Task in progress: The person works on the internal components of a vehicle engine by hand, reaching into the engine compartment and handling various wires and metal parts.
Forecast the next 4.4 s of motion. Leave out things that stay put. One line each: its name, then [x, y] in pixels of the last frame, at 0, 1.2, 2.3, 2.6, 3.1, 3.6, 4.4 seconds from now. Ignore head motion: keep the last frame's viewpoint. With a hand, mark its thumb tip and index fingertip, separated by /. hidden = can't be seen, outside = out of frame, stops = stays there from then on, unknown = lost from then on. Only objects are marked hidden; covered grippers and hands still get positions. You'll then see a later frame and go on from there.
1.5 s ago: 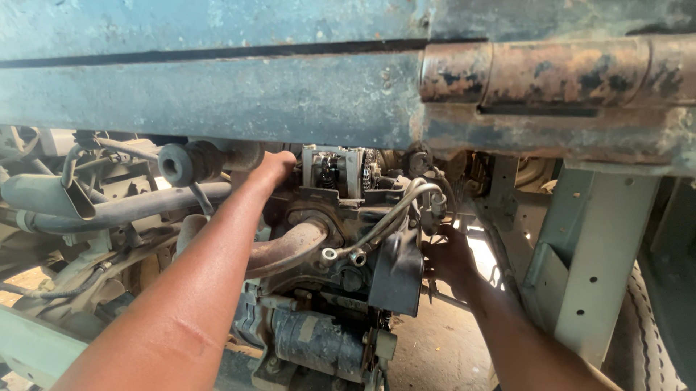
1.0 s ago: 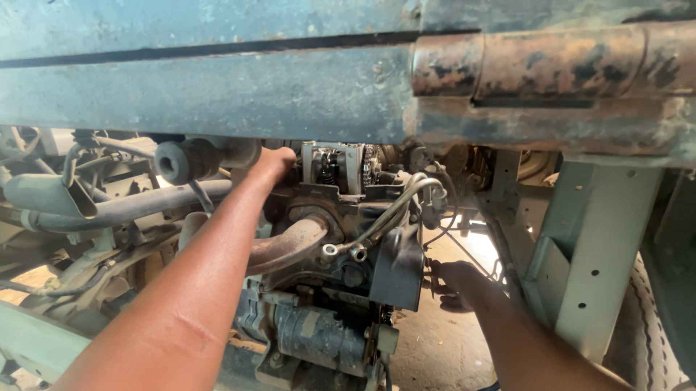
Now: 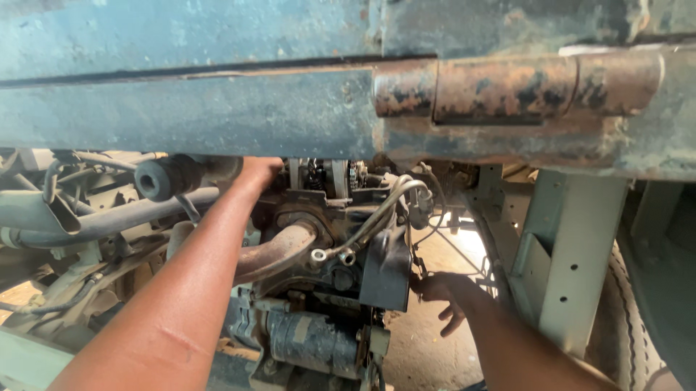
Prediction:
left hand: [278, 161]/[275, 151] [281, 149]/[278, 141] [281, 144]/[269, 125] [284, 146]/[274, 129] stops
right hand: [409, 280]/[420, 290] [402, 295]/[400, 301] [419, 242]/[416, 248] [431, 259]/[424, 260] [425, 270]/[423, 273] [413, 285]/[413, 285] [401, 287]/[403, 295]

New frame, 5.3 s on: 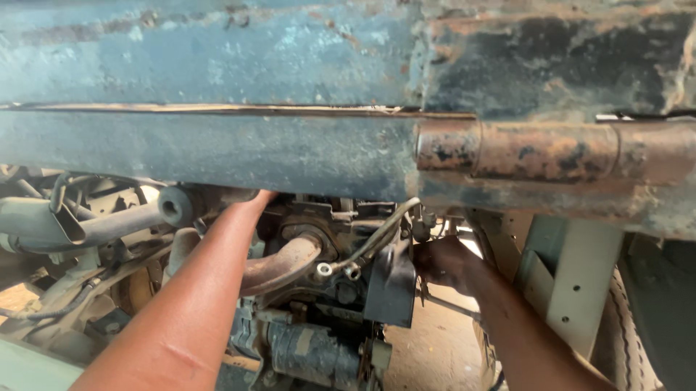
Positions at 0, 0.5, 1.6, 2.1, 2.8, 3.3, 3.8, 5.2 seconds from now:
left hand: [289, 150]/[278, 127] [289, 151]/[279, 130] [291, 155]/[281, 136] [291, 156]/[284, 138] [288, 152]/[284, 140] [288, 165]/[284, 160] [290, 167]/[282, 159] [289, 171]/[272, 175]
right hand: [418, 251]/[416, 260] [427, 262]/[426, 267] [435, 256]/[435, 272] [419, 278]/[417, 286] [417, 283]/[420, 280] [425, 281]/[424, 283] [420, 281]/[425, 283] [428, 283]/[427, 277]

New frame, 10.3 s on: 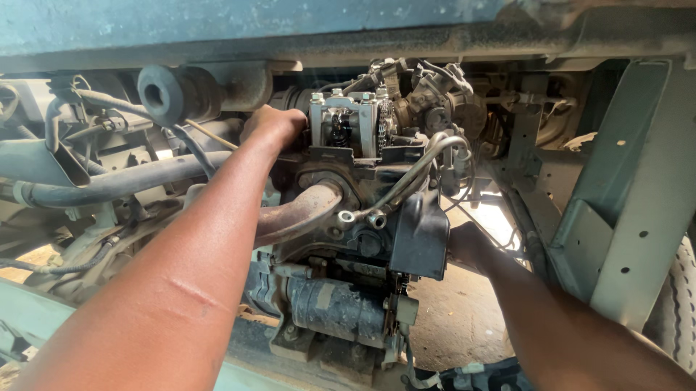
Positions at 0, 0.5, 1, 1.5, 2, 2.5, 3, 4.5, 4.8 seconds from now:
right hand: [451, 250]/[456, 249] [437, 236]/[449, 253] [447, 254]/[452, 239] [449, 252]/[450, 247] [451, 252]/[457, 250] [431, 250]/[439, 264] [438, 257]/[444, 267] [436, 251]/[438, 258] [443, 261]/[447, 255]

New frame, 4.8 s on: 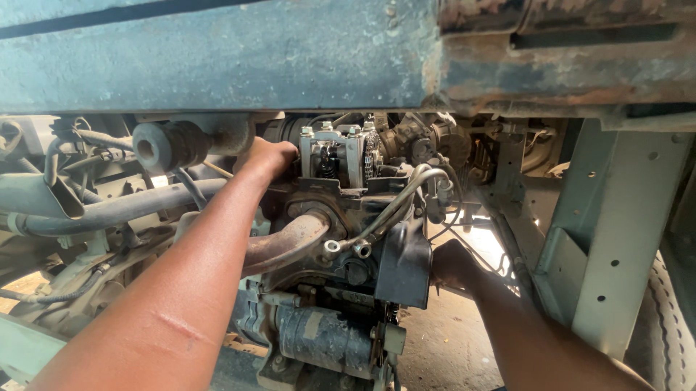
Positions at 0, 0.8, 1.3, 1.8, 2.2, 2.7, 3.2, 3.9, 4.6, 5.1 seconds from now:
right hand: [435, 280]/[439, 274] [441, 271]/[444, 270] [429, 260]/[435, 274] [431, 273]/[440, 283] [436, 262]/[435, 272] [434, 280]/[441, 263] [427, 269]/[441, 253] [427, 266]/[440, 251] [423, 264]/[430, 263] [431, 271]/[437, 283]

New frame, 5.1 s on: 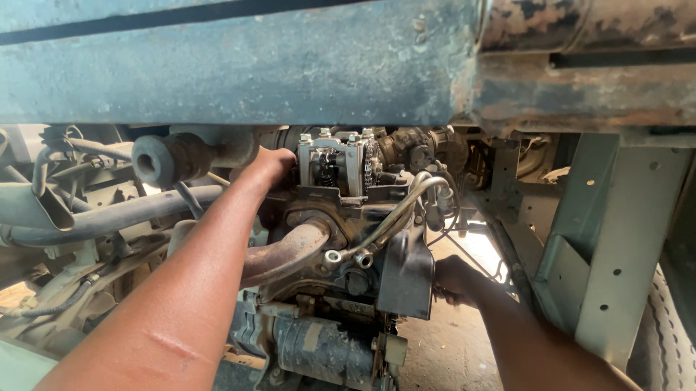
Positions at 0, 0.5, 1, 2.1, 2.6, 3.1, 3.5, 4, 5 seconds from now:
right hand: [430, 276]/[437, 288] [422, 282]/[420, 290] [436, 281]/[428, 288] [433, 245]/[427, 244] [431, 275]/[437, 288] [440, 261]/[439, 266] [431, 249]/[429, 259] [428, 255]/[428, 262] [443, 273]/[438, 268]

